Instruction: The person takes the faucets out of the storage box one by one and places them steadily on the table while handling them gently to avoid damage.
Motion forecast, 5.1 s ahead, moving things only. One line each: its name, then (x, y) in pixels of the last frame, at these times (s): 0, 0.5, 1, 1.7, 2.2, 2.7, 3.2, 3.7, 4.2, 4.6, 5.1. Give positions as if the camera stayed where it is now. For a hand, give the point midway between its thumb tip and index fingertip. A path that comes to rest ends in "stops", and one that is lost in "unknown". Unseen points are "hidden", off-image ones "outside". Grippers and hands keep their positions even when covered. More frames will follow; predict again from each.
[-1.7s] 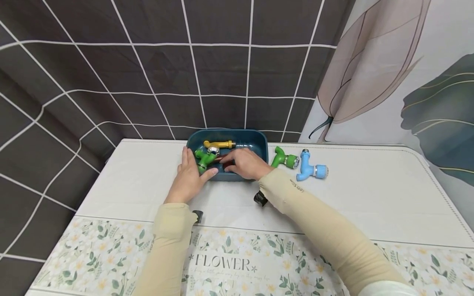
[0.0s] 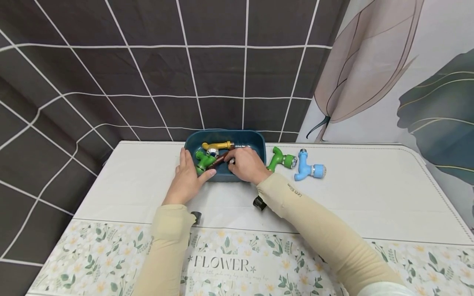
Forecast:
brown faucet: (222, 159) (226, 155) (228, 154) (233, 153) (236, 151) (240, 148) (247, 149) (255, 149) (266, 151) (277, 153) (290, 153)
right hand: (230, 162) (232, 162) (235, 161) (240, 160) (244, 158) (248, 157) (256, 158) (265, 159) (277, 162) (288, 165) (303, 167)

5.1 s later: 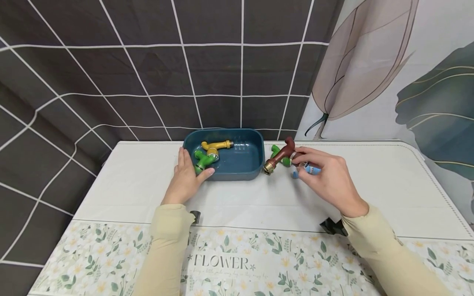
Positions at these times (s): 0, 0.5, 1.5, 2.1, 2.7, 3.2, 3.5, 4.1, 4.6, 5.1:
brown faucet: (288, 151) (309, 157) (327, 158) (334, 162) (335, 167) stops
right hand: (301, 165) (325, 170) (342, 170) (347, 173) (348, 178) stops

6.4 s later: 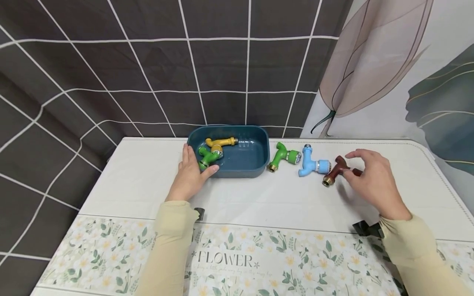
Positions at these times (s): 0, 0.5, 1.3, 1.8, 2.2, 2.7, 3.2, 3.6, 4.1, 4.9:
right hand: (352, 164) (330, 167) (302, 163) (289, 163) (278, 160) (263, 156) (249, 155) (238, 156) (229, 155) (217, 155)

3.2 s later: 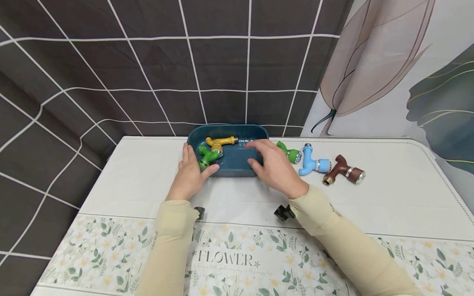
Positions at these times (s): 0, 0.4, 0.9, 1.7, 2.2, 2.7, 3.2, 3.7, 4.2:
right hand: (249, 154) (239, 155) (229, 154) (217, 154) (215, 154) (216, 157) (217, 158) (218, 156) (221, 153)

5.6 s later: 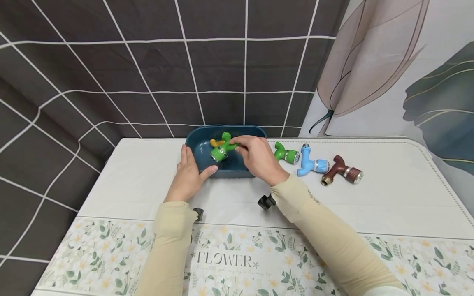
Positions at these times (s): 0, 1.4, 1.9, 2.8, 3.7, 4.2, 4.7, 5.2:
green faucet: (224, 147) (246, 146) (258, 147) (275, 156) (280, 168) (281, 172) (281, 176) (281, 179)
right hand: (235, 146) (258, 146) (270, 149) (289, 159) (295, 172) (295, 176) (294, 178) (292, 181)

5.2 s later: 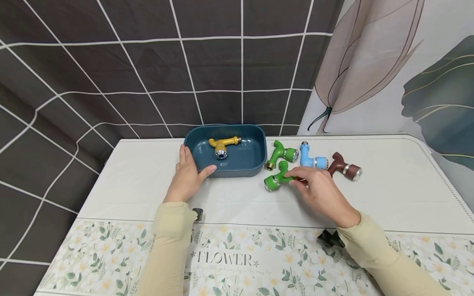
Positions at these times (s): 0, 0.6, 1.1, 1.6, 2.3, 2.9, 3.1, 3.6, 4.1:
right hand: (291, 180) (291, 183) (288, 190) (284, 193) (285, 194) (283, 189) (284, 186) (284, 177) (279, 167)

